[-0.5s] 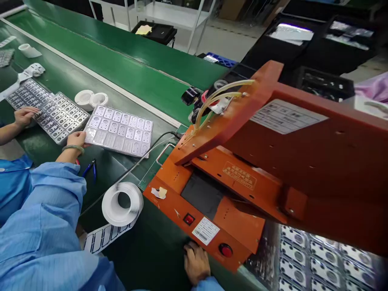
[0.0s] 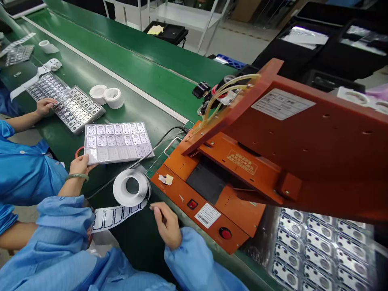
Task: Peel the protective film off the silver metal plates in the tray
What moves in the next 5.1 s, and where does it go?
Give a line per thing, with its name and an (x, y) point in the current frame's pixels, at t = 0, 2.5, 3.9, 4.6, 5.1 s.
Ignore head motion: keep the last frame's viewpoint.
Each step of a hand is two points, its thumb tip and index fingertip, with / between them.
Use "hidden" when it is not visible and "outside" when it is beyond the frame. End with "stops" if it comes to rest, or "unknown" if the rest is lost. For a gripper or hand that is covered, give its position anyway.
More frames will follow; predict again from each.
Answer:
clear plastic tray: (118, 143) outside outside outside outside
white liner sheet: (118, 153) outside outside outside outside
right hand: (154, 208)/(150, 209) outside outside outside outside

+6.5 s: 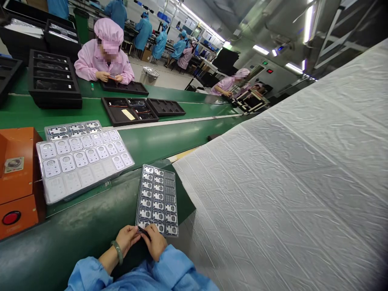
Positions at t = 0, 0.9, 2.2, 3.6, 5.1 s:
clear plastic tray: hidden hidden hidden (137, 207) (131, 199)
black tweezers: (144, 232) (142, 224) (144, 220) (155, 214) hidden
left hand: (141, 225)/(138, 230) (134, 222)/(133, 225) (131, 219)/(133, 217) (118, 215)/(120, 213) (133, 216)/(131, 200)
right hand: (143, 234)/(142, 234) (137, 224)/(139, 226) (139, 222)/(139, 221) (151, 217)/(150, 216) (166, 215)/(164, 213)

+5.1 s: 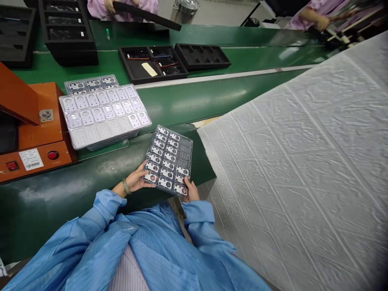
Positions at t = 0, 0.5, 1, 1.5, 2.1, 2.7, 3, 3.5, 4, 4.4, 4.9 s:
tray of black and silver plates: (169, 160) (178, 163) (186, 160) (185, 154) (190, 154) stops
clear plastic tray: (149, 158) (151, 164) (142, 172) (139, 172) (141, 173) (118, 126) (110, 113) (112, 116) (113, 116) (113, 114) (111, 112)
black tweezers: hidden hidden hidden hidden (187, 154) (163, 128) (157, 111) (156, 115) (156, 114) (158, 110) (160, 108)
left hand: (149, 171)/(149, 160) (152, 179)/(155, 175) (128, 197)/(131, 190) (115, 193)/(117, 192) (107, 183)/(105, 181) (76, 141)/(81, 144) (73, 130)/(71, 130) (79, 134)/(72, 131) (79, 134)/(75, 132) (77, 131)/(72, 129) (76, 130)/(71, 127)
right hand: (184, 177)/(182, 176) (198, 176)/(197, 173) (204, 171)/(201, 171) (206, 163)/(207, 162) (183, 152)/(185, 150) (158, 128)/(159, 126) (152, 113)/(154, 110) (150, 115)/(151, 114) (150, 114)/(151, 113) (150, 111)/(151, 111) (150, 110)/(151, 110)

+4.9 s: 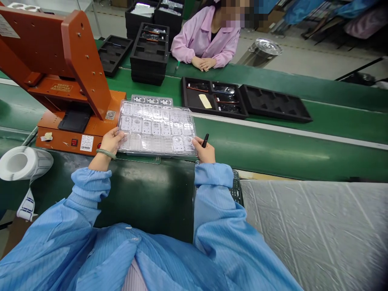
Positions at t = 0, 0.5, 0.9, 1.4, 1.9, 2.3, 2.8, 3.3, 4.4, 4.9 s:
clear plastic tray: (157, 129) (144, 166) (134, 199) (129, 205) (124, 216) (123, 215) (124, 211) (126, 212) (129, 202) (127, 207)
clear plastic tray: (157, 128) (144, 162) (135, 195) (131, 195) stops
black tweezers: (205, 141) (202, 184) (188, 218) (176, 208) (170, 205) (172, 205) (174, 202) (176, 201) (180, 197) (180, 196)
left hand: (125, 133)/(122, 129) (105, 175)/(106, 163) (94, 207)/(96, 191) (100, 203)/(100, 187) (98, 201)/(100, 191) (98, 202)/(102, 188) (99, 201)/(101, 185) (99, 199)/(101, 187) (100, 197)/(102, 190) (102, 200)/(104, 189)
right hand: (194, 139)/(194, 139) (187, 181)/(189, 173) (174, 212)/(176, 204) (164, 208)/(167, 197) (158, 213)/(159, 203) (158, 211)/(161, 198) (163, 204)/(166, 202) (167, 204)/(167, 204) (175, 199)/(179, 195) (162, 205)/(169, 197)

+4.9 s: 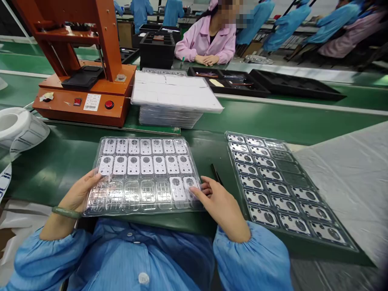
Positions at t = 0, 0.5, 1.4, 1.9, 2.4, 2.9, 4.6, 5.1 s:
clear plastic tray: (144, 174) (145, 174) (147, 175) (149, 178) (151, 158) (151, 182) (159, 182) (254, 131)
clear plastic tray: (144, 173) (145, 173) (147, 173) (149, 176) (151, 156) (148, 183) (143, 170) (143, 170)
left hand: (104, 177)/(108, 167) (106, 176)/(108, 168) (105, 176)/(108, 165) (106, 180)/(109, 170) (103, 167)/(106, 157) (108, 154)/(117, 150) (102, 146)/(105, 138) (114, 163)/(117, 152)
right hand: (192, 186)/(200, 179) (190, 186)/(194, 181) (195, 190)/(192, 182) (197, 192)/(194, 183) (198, 182)/(194, 174) (191, 163)/(185, 158) (211, 148)/(214, 142) (318, 165)/(306, 150)

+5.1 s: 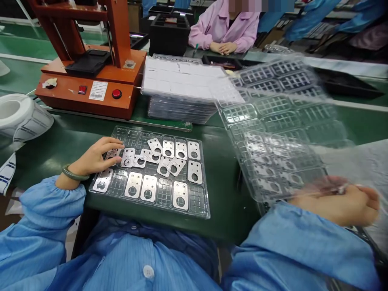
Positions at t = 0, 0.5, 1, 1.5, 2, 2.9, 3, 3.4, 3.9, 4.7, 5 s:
clear plastic tray: (279, 129) (253, 151) stops
silver metal plate: (139, 162) (139, 162) (136, 162) (136, 163) (137, 167) (137, 171) (137, 171) (138, 166) (142, 169) (137, 176) (130, 183)
silver metal plate: (150, 156) (150, 156) (150, 156) (150, 156) (150, 156) (150, 156) (150, 156) (149, 157) (149, 156) (137, 160) (137, 160)
clear protective film: hidden hidden hidden hidden hidden hidden hidden hidden hidden (144, 179) (144, 188)
left hand: (120, 158)/(124, 147) (129, 169)/(132, 147) (129, 170)/(135, 155) (126, 166)/(132, 149) (124, 165)/(128, 150) (122, 164)/(128, 158) (123, 165)/(128, 158) (127, 171)/(133, 162) (141, 179)/(142, 166) (127, 170)/(133, 173) (120, 174)/(126, 176)
right hand: (357, 173)/(342, 154) (273, 174)/(275, 157) (144, 171)/(138, 164) (143, 170)/(141, 168) (140, 177)/(143, 177) (141, 181)/(141, 181) (140, 181)/(140, 181) (146, 168)/(145, 167) (153, 162)/(154, 163) (147, 184)/(146, 179) (149, 190)/(149, 183)

